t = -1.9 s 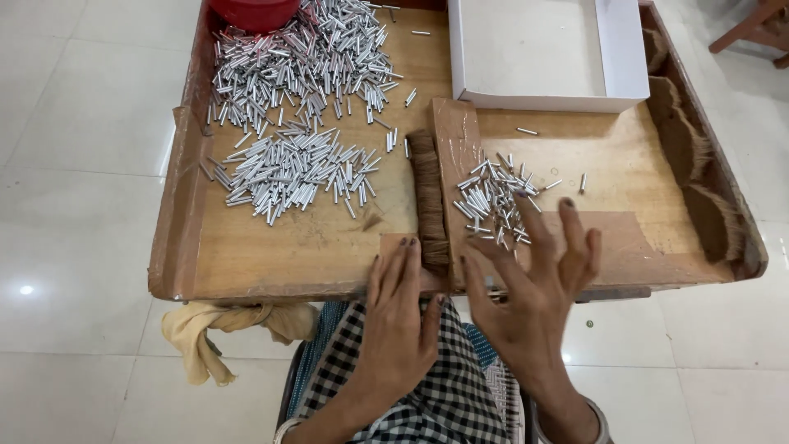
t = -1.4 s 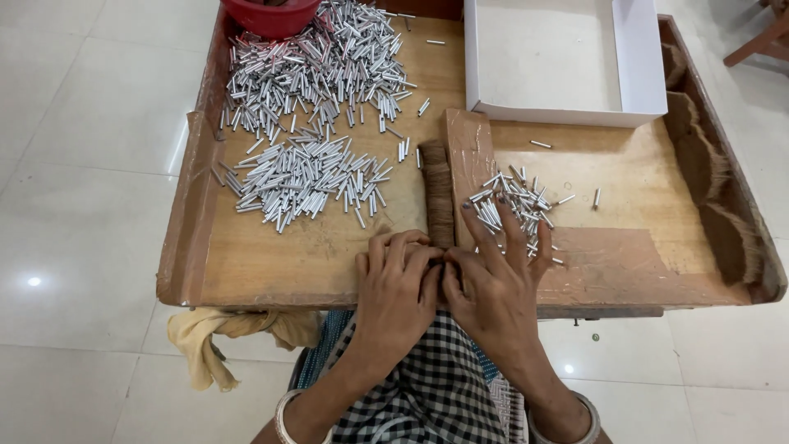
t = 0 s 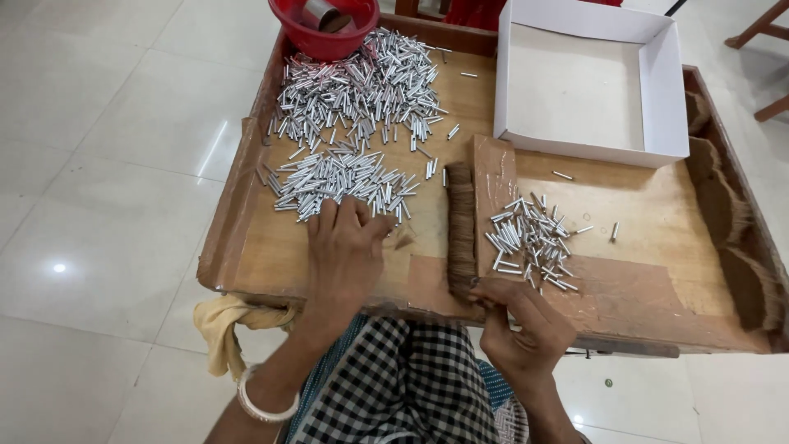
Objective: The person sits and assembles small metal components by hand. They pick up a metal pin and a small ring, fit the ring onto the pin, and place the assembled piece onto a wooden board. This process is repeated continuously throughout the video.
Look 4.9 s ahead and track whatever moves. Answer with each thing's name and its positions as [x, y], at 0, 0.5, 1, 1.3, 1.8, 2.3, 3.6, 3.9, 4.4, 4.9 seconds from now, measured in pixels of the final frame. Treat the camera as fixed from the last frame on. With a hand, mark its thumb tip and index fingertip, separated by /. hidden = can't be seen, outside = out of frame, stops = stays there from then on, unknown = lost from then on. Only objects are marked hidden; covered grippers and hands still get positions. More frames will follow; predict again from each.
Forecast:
small silver tube: hidden [454, 288] [449, 284] [445, 280] [413, 270] [383, 259] hidden hidden hidden hidden
small brown hair tuft: [472, 290] [464, 288] hidden hidden hidden [402, 258] [413, 245] stops
small brown hair tuft: hidden hidden hidden hidden hidden hidden hidden hidden [480, 278] [474, 298]
left hand: [386, 233]/[393, 226] [442, 282]/[442, 281] [439, 279]/[436, 275] [429, 278]/[430, 273] [401, 298]/[414, 281] [371, 262]/[371, 255] [453, 307]/[439, 252] [456, 275]/[457, 258] [472, 280]/[468, 275] [461, 293]/[465, 295]
right hand: [492, 297]/[480, 285] [472, 289]/[472, 284] [475, 286]/[470, 275] [467, 290]/[458, 271] [444, 286]/[429, 284] [398, 276]/[400, 235] [468, 276]/[469, 261] [466, 276]/[471, 268] [489, 287]/[497, 272] [496, 292]/[491, 286]

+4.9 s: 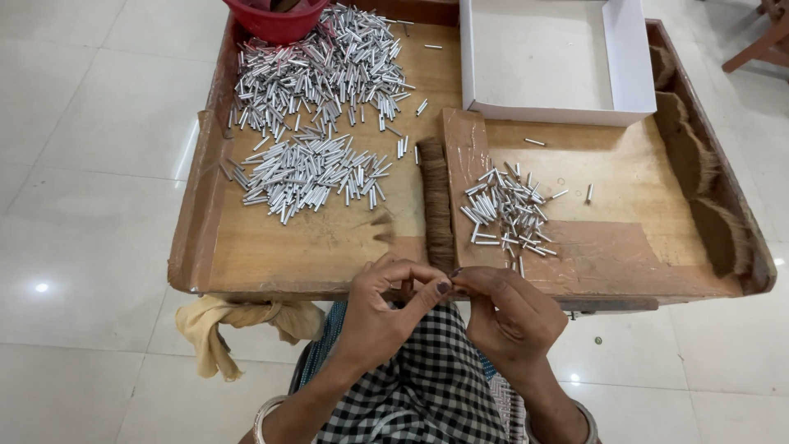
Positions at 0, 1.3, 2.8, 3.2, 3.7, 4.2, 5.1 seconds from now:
small silver tube: hidden [439, 285] [468, 263] hidden hidden hidden hidden
small silver tube: hidden [343, 254] [343, 254] [343, 254] [343, 254] [343, 254] [415, 287]
small brown hair tuft: hidden hidden hidden hidden [448, 271] [448, 284] [424, 285]
left hand: [438, 280]/[444, 282] [425, 280]/[426, 279] [432, 287]/[425, 259] [434, 278]/[433, 244] [433, 262]/[440, 251] [433, 281]/[440, 284] [402, 282]/[400, 282]
right hand: [474, 275]/[467, 271] [458, 284]/[459, 278] [485, 277]/[478, 274] [451, 263]/[452, 256] [461, 277]/[462, 269] [472, 284]/[463, 272] [436, 288]/[430, 281]

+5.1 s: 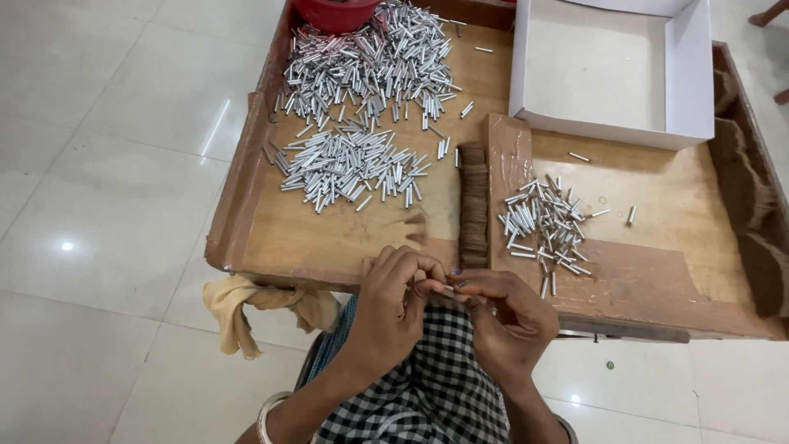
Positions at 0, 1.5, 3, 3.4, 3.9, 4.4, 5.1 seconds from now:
small silver tube: [448, 287] [454, 306] hidden hidden hidden hidden hidden
small brown hair tuft: hidden hidden [491, 274] [483, 285] [475, 287] [456, 283] hidden
left hand: [436, 281]/[434, 281] [442, 293]/[440, 299] [481, 274]/[477, 269] [470, 279]/[473, 280] [426, 255]/[417, 248] [439, 278]/[433, 276] [436, 275]/[435, 271]
right hand: [469, 291]/[465, 284] [479, 302]/[473, 301] [497, 281]/[507, 266] [504, 284]/[502, 279] [491, 289]/[481, 282] [465, 282]/[467, 275] [471, 283]/[467, 266]

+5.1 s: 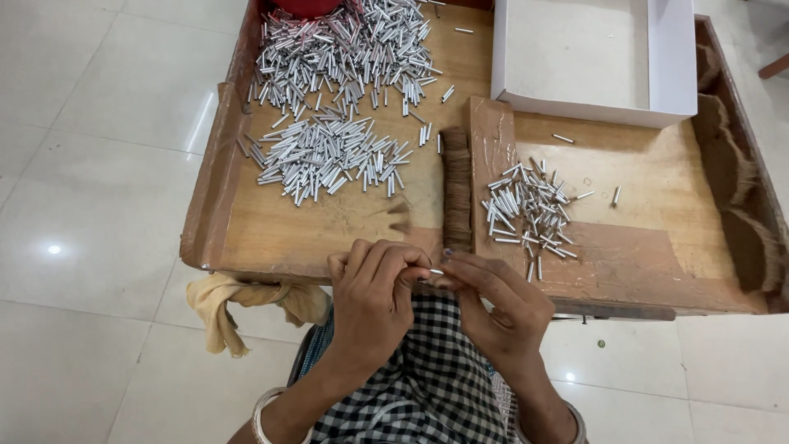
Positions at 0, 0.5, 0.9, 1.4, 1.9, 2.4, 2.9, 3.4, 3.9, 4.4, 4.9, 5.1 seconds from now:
small silver tube: [436, 271] [438, 272] [451, 304] hidden hidden hidden hidden hidden hidden hidden hidden hidden
small silver tube: hidden hidden hidden hidden hidden hidden hidden [343, 204] [450, 283] [448, 278] [445, 273] [449, 279]
small brown hair tuft: hidden hidden hidden hidden [470, 259] [474, 274] [467, 289] [451, 273] [459, 282] hidden hidden hidden
left hand: [421, 268]/[419, 264] [423, 267]/[420, 266] [437, 290]/[437, 295] [444, 275]/[435, 228] [452, 258]/[449, 243] [464, 275]/[461, 270] [455, 284]/[455, 282] [333, 205]/[326, 201] [439, 276]/[436, 275] [434, 271]/[433, 269] [430, 271]/[431, 268] [427, 272]/[429, 271]
right hand: [457, 274]/[452, 258] [460, 277]/[453, 256] [481, 294]/[472, 295] [463, 254]/[467, 249] [473, 268]/[480, 253] [485, 279]/[487, 265] [478, 284]/[476, 276] [476, 275]/[462, 266] [466, 281]/[469, 276] [474, 282]/[470, 270] [467, 283]/[460, 263] [477, 279]/[473, 268]

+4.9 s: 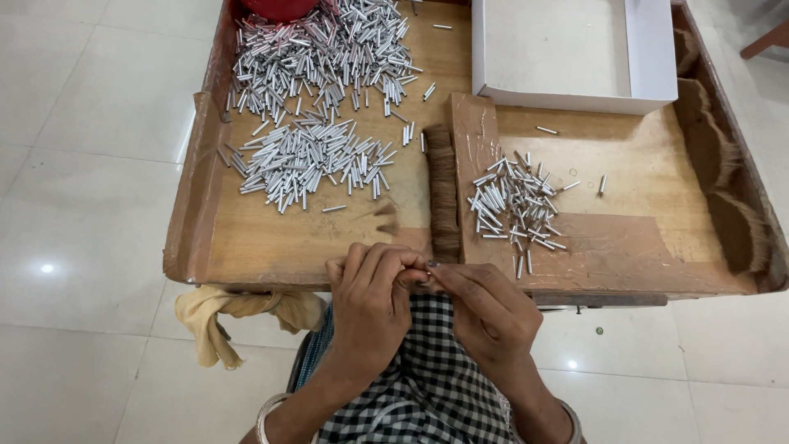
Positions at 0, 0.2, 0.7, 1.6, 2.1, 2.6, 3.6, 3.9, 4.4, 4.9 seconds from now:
small silver tube: [429, 271] [434, 277] [464, 266] hidden hidden hidden hidden hidden hidden hidden
small silver tube: [334, 208] [334, 208] [334, 208] [334, 208] [334, 208] [334, 208] [427, 269] [424, 266] [429, 276] hidden
small brown hair tuft: hidden hidden hidden [457, 256] [457, 270] [440, 279] hidden hidden hidden hidden
left hand: [415, 270]/[415, 267] [412, 271]/[414, 270] [431, 280]/[427, 261] [437, 254]/[439, 236] [449, 271]/[445, 270] [423, 276]/[419, 267] [415, 266]/[413, 267] [416, 263]/[409, 263] [414, 268]/[412, 273] [436, 290]/[422, 241]
right hand: [452, 280]/[443, 261] [462, 275]/[456, 264] [485, 271]/[481, 263] [462, 262]/[467, 250] [467, 274]/[467, 259] [457, 278]/[452, 271] [459, 268]/[450, 261] [446, 272]/[438, 257] [455, 272]/[448, 263] [470, 259]/[476, 251]

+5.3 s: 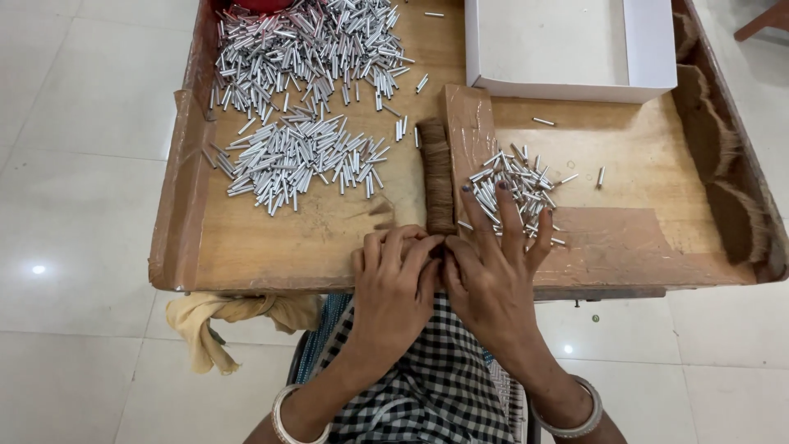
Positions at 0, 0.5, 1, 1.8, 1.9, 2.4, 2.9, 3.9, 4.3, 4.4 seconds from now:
small silver tube: hidden hidden hidden [317, 210] [338, 210] [454, 290] [447, 284] [338, 242] [293, 235] [293, 235]
small brown hair tuft: hidden [459, 266] [462, 277] [446, 281] [446, 276] [463, 286] [436, 277] [385, 259] [360, 258] [361, 255]
left hand: [436, 266]/[434, 240] [447, 262]/[451, 251] [446, 278]/[455, 277] [309, 219]/[303, 208] [329, 218]/[327, 210] [443, 282]/[440, 284] [438, 277]/[431, 272] [331, 245]/[325, 244] [340, 282]/[330, 250] [353, 298]/[325, 256]
right hand: [450, 258]/[453, 247] [466, 272]/[472, 264] [486, 272]/[479, 267] [467, 282]/[454, 273] [465, 277]/[454, 269] [469, 282]/[474, 279] [471, 281]/[466, 275] [407, 264]/[389, 251] [376, 260]/[361, 243] [389, 269]/[377, 229]

